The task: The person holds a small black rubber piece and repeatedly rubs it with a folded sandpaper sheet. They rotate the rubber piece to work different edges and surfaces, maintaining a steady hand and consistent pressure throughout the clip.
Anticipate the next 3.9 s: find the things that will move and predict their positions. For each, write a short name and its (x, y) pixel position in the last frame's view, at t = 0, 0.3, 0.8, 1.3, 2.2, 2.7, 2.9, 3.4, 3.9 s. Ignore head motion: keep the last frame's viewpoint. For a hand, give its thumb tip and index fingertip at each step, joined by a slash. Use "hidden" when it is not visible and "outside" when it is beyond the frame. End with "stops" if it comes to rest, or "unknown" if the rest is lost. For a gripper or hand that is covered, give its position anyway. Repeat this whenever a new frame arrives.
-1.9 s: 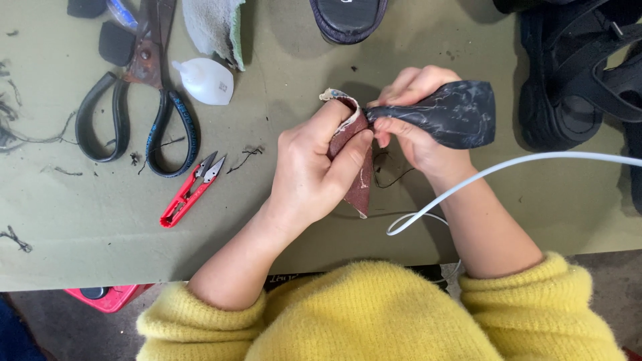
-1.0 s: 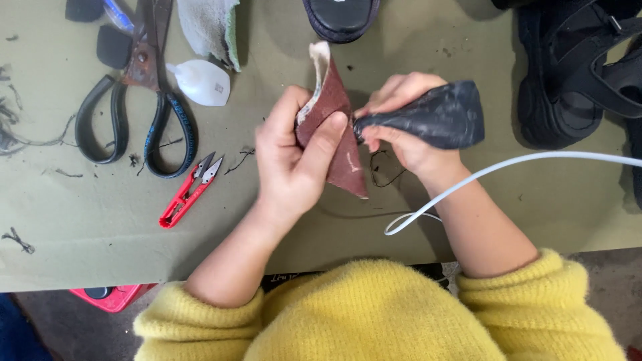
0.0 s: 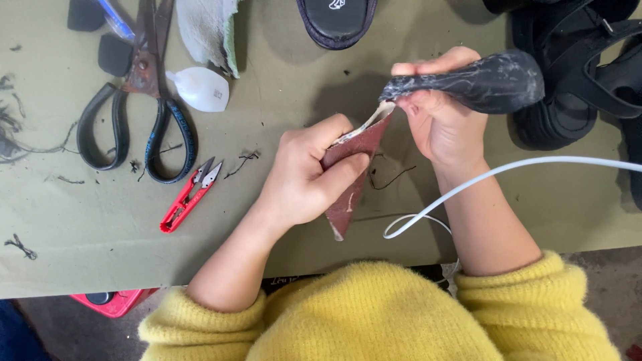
folded reddish-brown sandpaper: (353, 163) (321, 139) (318, 128) (323, 130) (319, 125) (357, 155) (325, 134) (353, 141) (302, 119)
black rubber piece with white streaks: (475, 83) (468, 75) (420, 118) (418, 101) (416, 98) (467, 61) (454, 73) (427, 89) (439, 83)
left hand: (361, 156)/(338, 164) (334, 135)/(300, 149) (328, 118)/(304, 140) (330, 117)/(313, 134) (326, 116)/(306, 136) (360, 149)/(343, 160) (333, 123)/(301, 146) (360, 128)/(355, 143) (310, 107)/(286, 127)
right hand: (413, 96)/(426, 75) (414, 93)/(422, 73) (355, 144)/(360, 126) (353, 128)/(362, 109) (356, 122)/(359, 106) (418, 69)/(428, 58) (406, 84)/(415, 77) (370, 102)/(387, 103) (396, 97)/(412, 91)

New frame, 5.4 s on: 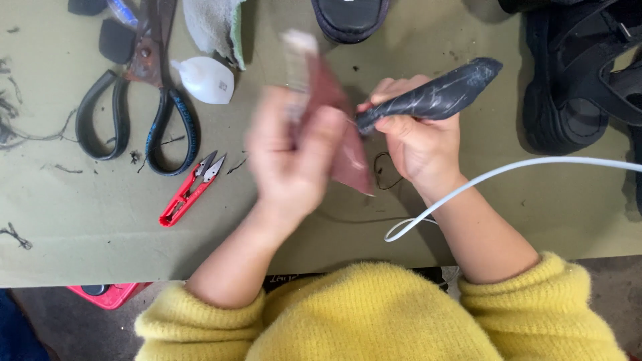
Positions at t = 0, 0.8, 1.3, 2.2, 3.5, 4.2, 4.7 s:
folded reddish-brown sandpaper: (325, 112) (322, 109) (354, 115) (372, 131) (339, 119) (337, 113) (279, 93)
black rubber piece with white streaks: (431, 97) (422, 88) (421, 74) (454, 55) (410, 96) (413, 95) (413, 88)
left hand: (333, 112)/(326, 102) (331, 112)/(312, 127) (359, 118)/(345, 123) (374, 135)/(362, 136) (341, 113)/(325, 132) (349, 104)/(341, 113) (278, 80)/(258, 108)
right hand: (376, 122)/(383, 101) (375, 109)/(386, 90) (377, 93)/(391, 80) (419, 66)/(427, 67) (368, 104)/(381, 97) (363, 106)/(375, 97) (383, 106)/(392, 93)

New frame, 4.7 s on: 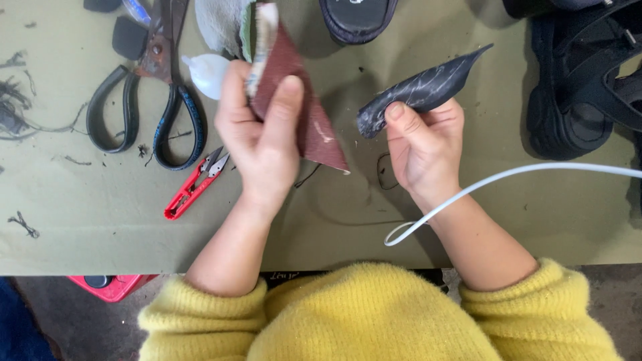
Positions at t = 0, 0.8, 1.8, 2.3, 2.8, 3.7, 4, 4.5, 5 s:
folded reddish-brown sandpaper: (289, 92) (341, 114) (301, 97) (307, 100) (317, 91) (358, 86) (359, 87) (368, 108) (365, 104)
black rubber piece with white streaks: (421, 90) (418, 90) (424, 94) (396, 119) (458, 73) (428, 84) (430, 86) (440, 90) (443, 94)
left hand: (289, 79)/(268, 106) (340, 107)/(325, 125) (302, 86)/(280, 114) (306, 86)/(283, 115) (318, 78)/(281, 15) (390, 116)/(380, 90) (385, 115)/(380, 94) (373, 112)/(381, 85) (373, 111)/(377, 82)
right hand: (391, 108)/(400, 95) (375, 104)/(383, 98) (386, 107)/(395, 103) (353, 131)/(370, 125) (428, 87)/(427, 79) (395, 99)/(407, 91) (397, 98)/(410, 89) (401, 102)/(415, 101) (401, 108)/(415, 90)

